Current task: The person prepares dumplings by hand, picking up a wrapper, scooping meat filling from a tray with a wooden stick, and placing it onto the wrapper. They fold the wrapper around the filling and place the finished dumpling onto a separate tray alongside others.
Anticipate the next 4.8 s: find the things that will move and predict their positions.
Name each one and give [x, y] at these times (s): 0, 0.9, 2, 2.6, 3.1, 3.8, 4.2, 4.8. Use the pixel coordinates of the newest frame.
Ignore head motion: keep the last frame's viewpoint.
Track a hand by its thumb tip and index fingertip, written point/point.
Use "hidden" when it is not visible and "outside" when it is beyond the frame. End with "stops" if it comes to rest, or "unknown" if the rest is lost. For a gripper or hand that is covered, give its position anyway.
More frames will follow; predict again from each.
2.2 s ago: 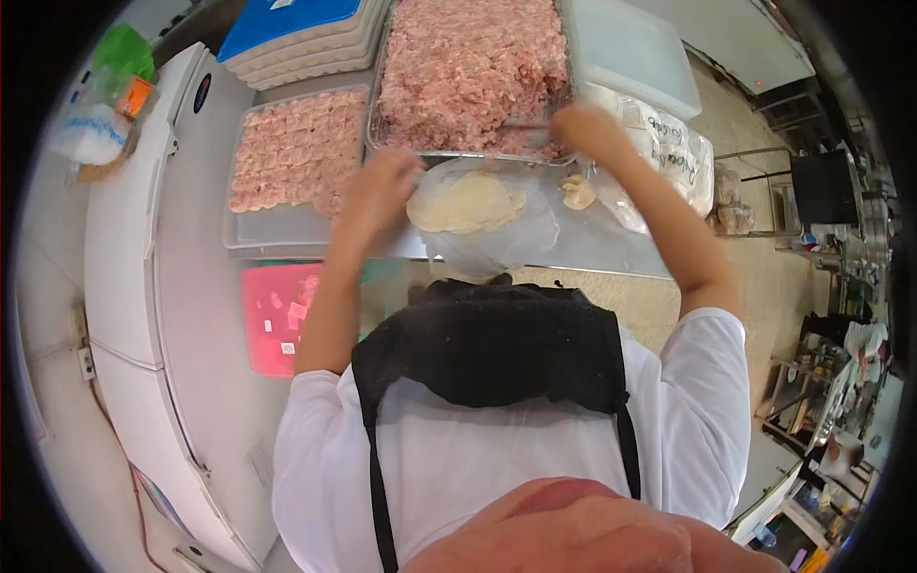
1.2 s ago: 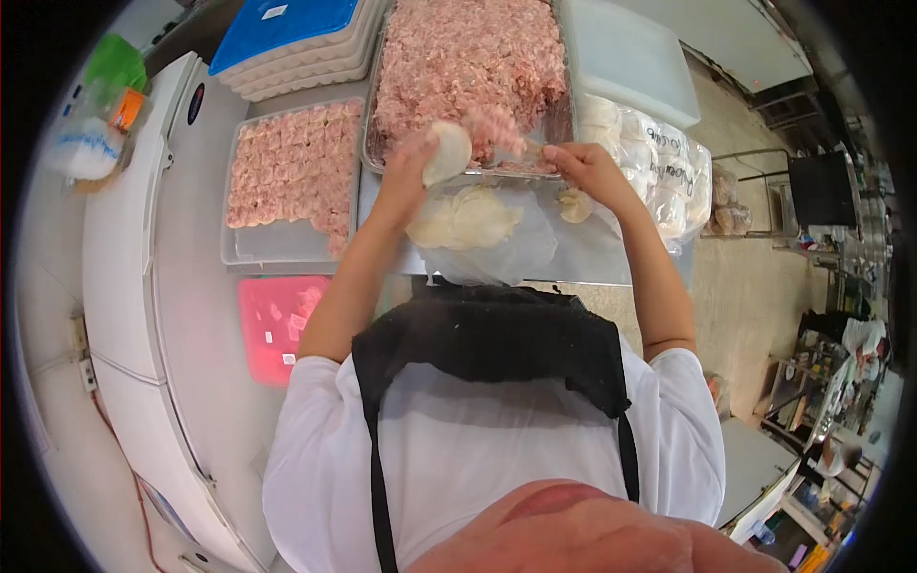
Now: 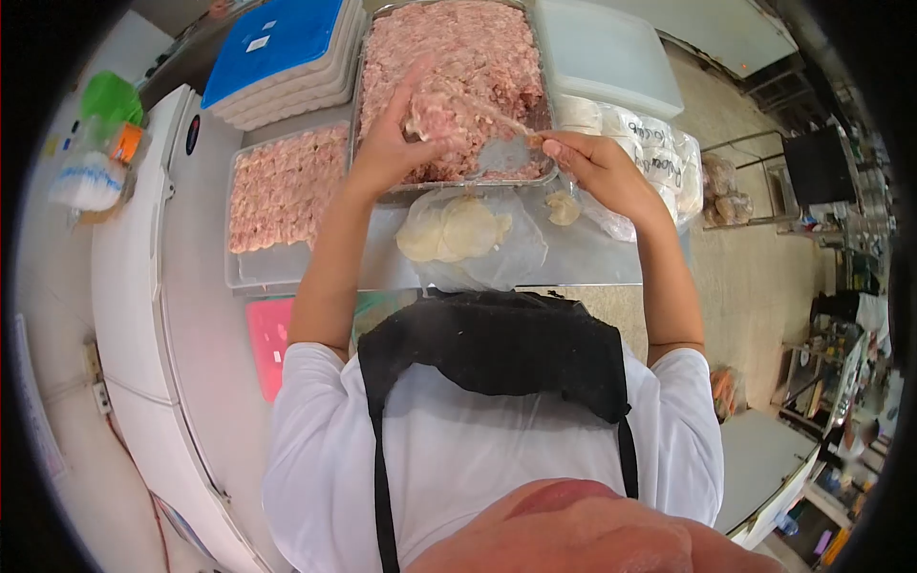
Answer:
flat wooden stick: [494, 117] [497, 117] [511, 156] [392, 177] [395, 197] [436, 143] [464, 167] [480, 139]
round dumpling wrapper: [433, 117] [398, 137] [447, 150] [280, 230] [302, 243] stops
round dumpling wrapper: hidden hidden hidden hidden hidden [465, 230] [468, 218] [439, 189]
left hand: [449, 139]/[431, 76] [426, 156]/[417, 113] [480, 169]/[457, 133] [296, 249]/[282, 224] [307, 252]/[289, 228] [460, 238]/[463, 221] [461, 216]/[459, 212] [425, 177]/[423, 171]
right hand: [550, 147]/[541, 142] [544, 146]/[543, 136] [577, 169]/[570, 150] [442, 215]/[450, 201] [431, 240]/[431, 230] [473, 139]/[489, 136] [484, 163]/[498, 168] [514, 139]/[515, 161]

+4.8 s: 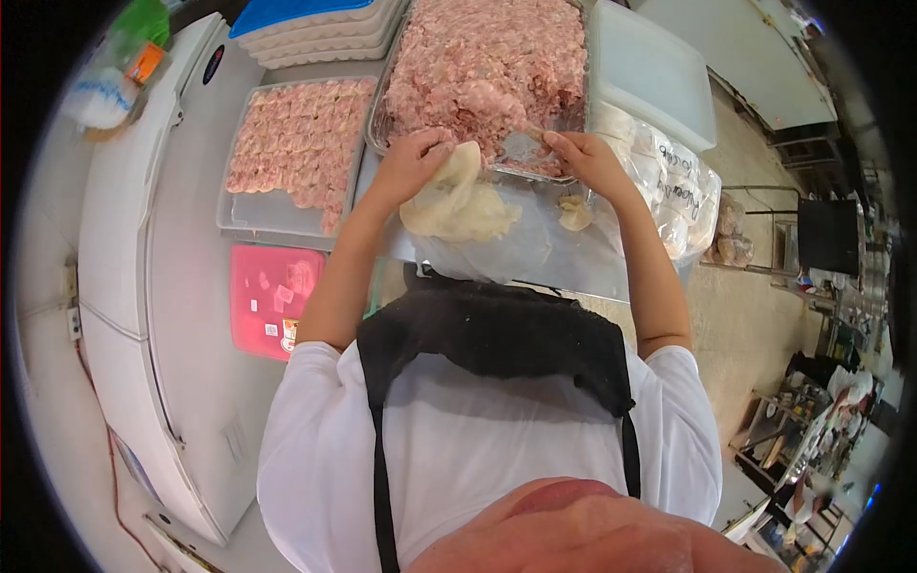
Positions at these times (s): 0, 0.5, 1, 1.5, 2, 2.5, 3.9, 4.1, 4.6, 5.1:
flat wooden stick: [513, 125] [524, 90] [497, 102] [498, 117] [499, 129] [517, 131] [436, 153] [432, 145] [517, 122] [545, 153]
round dumpling wrapper: [458, 166] [470, 82] [458, 81] [455, 107] [461, 117] [446, 107] [294, 213] [311, 216] hidden hidden
round dumpling wrapper: hidden hidden hidden hidden hidden hidden hidden hidden [453, 215] [479, 204]
left hand: [447, 150]/[446, 144] [430, 64]/[460, 60] [398, 63]/[450, 50] [411, 62]/[450, 53] [495, 152]/[491, 110] [464, 127]/[449, 93] [296, 227]/[286, 190] [310, 223]/[305, 185] [334, 212]/[331, 183] [483, 212]/[483, 201]
right hand: [548, 133]/[543, 155] [541, 117]/[520, 126] [525, 139]/[530, 125] [555, 150]/[554, 129] [566, 164]/[560, 150] [565, 150]/[567, 142] [478, 191]/[485, 176] [473, 190]/[484, 176] [558, 130]/[572, 130] [568, 161]/[575, 158]

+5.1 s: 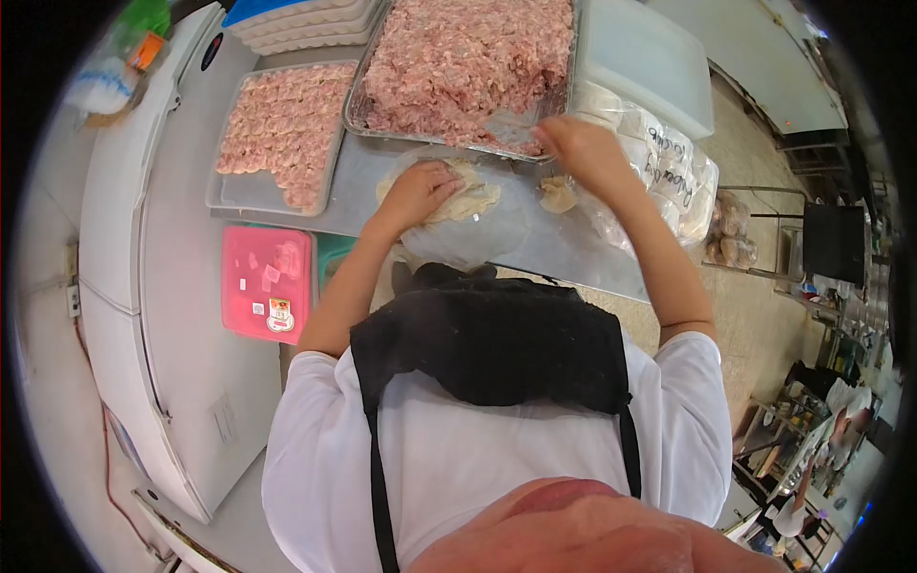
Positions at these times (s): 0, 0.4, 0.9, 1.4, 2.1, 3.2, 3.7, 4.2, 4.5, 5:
flat wooden stick: [516, 129] [492, 133] [492, 77] [433, 75] [484, 89] [453, 84] [536, 110] [518, 110] [524, 92] [493, 105]
round dumpling wrapper: [453, 183] [423, 141] [423, 89] [390, 69] [425, 72] [423, 73] [431, 75] [472, 94] [460, 92] [420, 92]
left hand: [456, 191]/[457, 181] [408, 128]/[415, 128] [402, 79]/[421, 76] [342, 40]/[398, 36] [438, 97]/[437, 47] [449, 102]/[451, 70] [455, 87]/[443, 50] [497, 118]/[490, 74] [485, 114]/[475, 81] [450, 109]/[436, 86]
right hand: [540, 136]/[549, 135] [513, 138]/[529, 142] [512, 92]/[503, 107] [483, 116]/[487, 100] [536, 123]/[529, 122] [501, 122]/[503, 107] [584, 118]/[601, 127] [576, 134]/[570, 120] [584, 123]/[578, 107] [538, 117]/[536, 107]

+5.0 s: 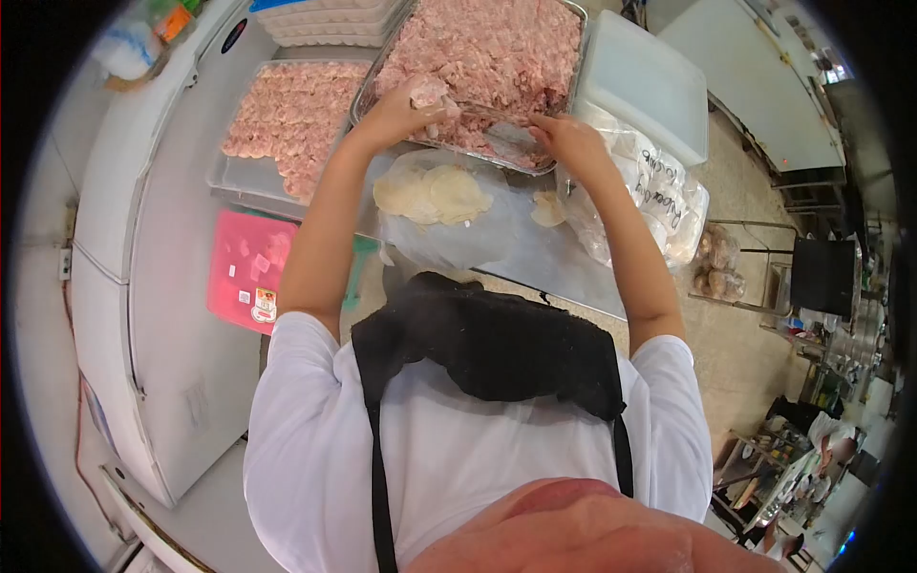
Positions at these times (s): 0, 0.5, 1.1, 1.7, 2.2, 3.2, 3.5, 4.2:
flat wooden stick: [494, 115] [434, 99] [346, 109] [409, 107] [457, 118] [485, 105] [496, 83] [441, 67]
round dumpling wrapper: [427, 95] [389, 98] [255, 127] [278, 159] stops
round dumpling wrapper: hidden hidden hidden hidden [409, 188] [413, 126] [409, 95] [412, 64]
left hand: [453, 113]/[443, 91] [403, 118]/[397, 77] [257, 149]/[257, 121] [278, 165]/[270, 138] [388, 180]/[397, 166] [414, 113]/[411, 102] [416, 88]/[428, 71] [381, 32]/[417, 41]
right hand: [535, 130]/[534, 120] [490, 127]/[496, 109] [374, 136]/[389, 124] [431, 152]/[440, 151] [488, 118]/[508, 124] [514, 118]/[511, 139] [511, 104]/[492, 122] [483, 101]/[487, 92]

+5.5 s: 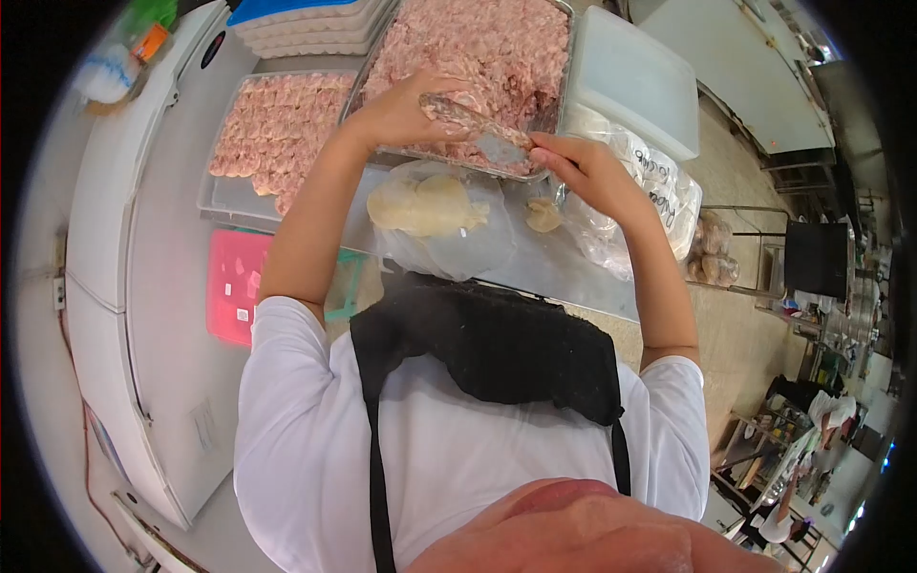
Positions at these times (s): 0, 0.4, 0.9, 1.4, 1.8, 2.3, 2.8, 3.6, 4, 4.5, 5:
flat wooden stick: [480, 123] [496, 123] [494, 112] [444, 119] [431, 77] [409, 99] [445, 100] [477, 156] [448, 147] [469, 154] [449, 78]
round dumpling wrapper: [441, 107] [427, 104] [432, 106] [396, 107] [275, 121] [232, 190] [250, 176] stops
round dumpling wrapper: hidden hidden hidden hidden hidden hidden [392, 207] [437, 197] [372, 135] [364, 104] [429, 69]
left hand: [463, 140]/[466, 89] [450, 120]/[430, 83] [450, 126]/[439, 87] [424, 131]/[416, 90] [291, 144]/[294, 113] [241, 197]/[228, 164] [256, 183]/[250, 157] [433, 203]/[433, 198] [369, 134]/[380, 123] [345, 93]/[363, 86] [379, 41]/[426, 36]
right hand: [541, 154]/[536, 142] [535, 138]/[534, 130] [548, 137]/[548, 123] [507, 150]/[506, 129] [474, 125]/[481, 114] [428, 146]/[434, 139] [476, 139]/[488, 145] [515, 160]/[524, 162] [482, 153]/[495, 160] [499, 158]/[511, 170] [471, 112]/[479, 101]

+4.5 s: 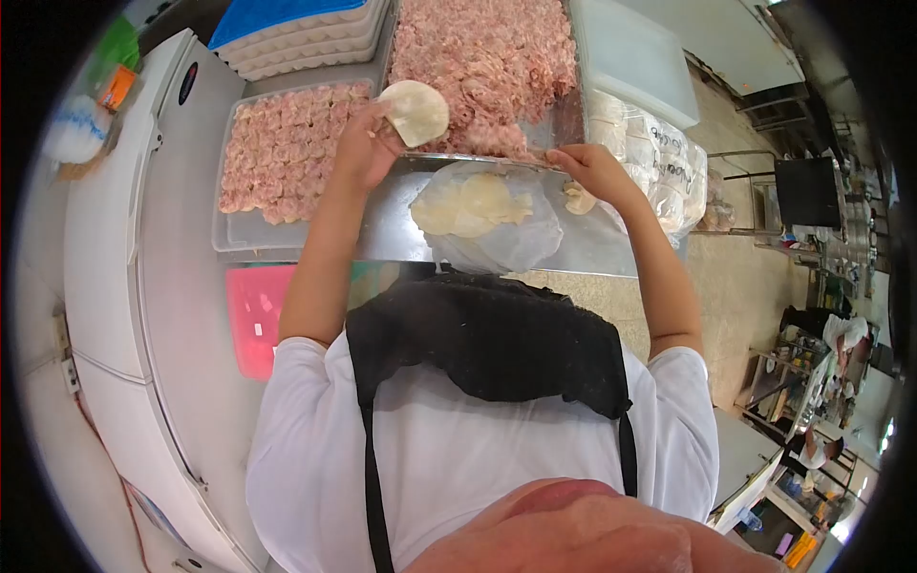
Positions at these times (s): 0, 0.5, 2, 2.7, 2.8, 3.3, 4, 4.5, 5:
flat wooden stick: [519, 152] [506, 81] [537, 94] [530, 121] [542, 110] [557, 116] [421, 154] [485, 131] [498, 121]
round dumpling wrapper: [414, 112] [486, 72] [464, 89] [496, 108] [492, 102] [480, 119] [357, 148] [236, 219] [259, 205]
left hand: [392, 102]/[405, 93] [426, 44]/[471, 38] [491, 108]/[470, 86] [516, 124]/[510, 90] [511, 121]/[498, 92] [505, 142]/[497, 90] [386, 163]/[372, 123] [246, 228]/[225, 204] [269, 211]/[244, 178]
right hand: [552, 154]/[559, 163] [536, 115]/[537, 103] [595, 121]/[593, 104] [584, 150]/[574, 132] [593, 136]/[586, 118] [609, 142]/[593, 128] [478, 174]/[476, 150] [523, 182]/[520, 172] [531, 169]/[532, 165]

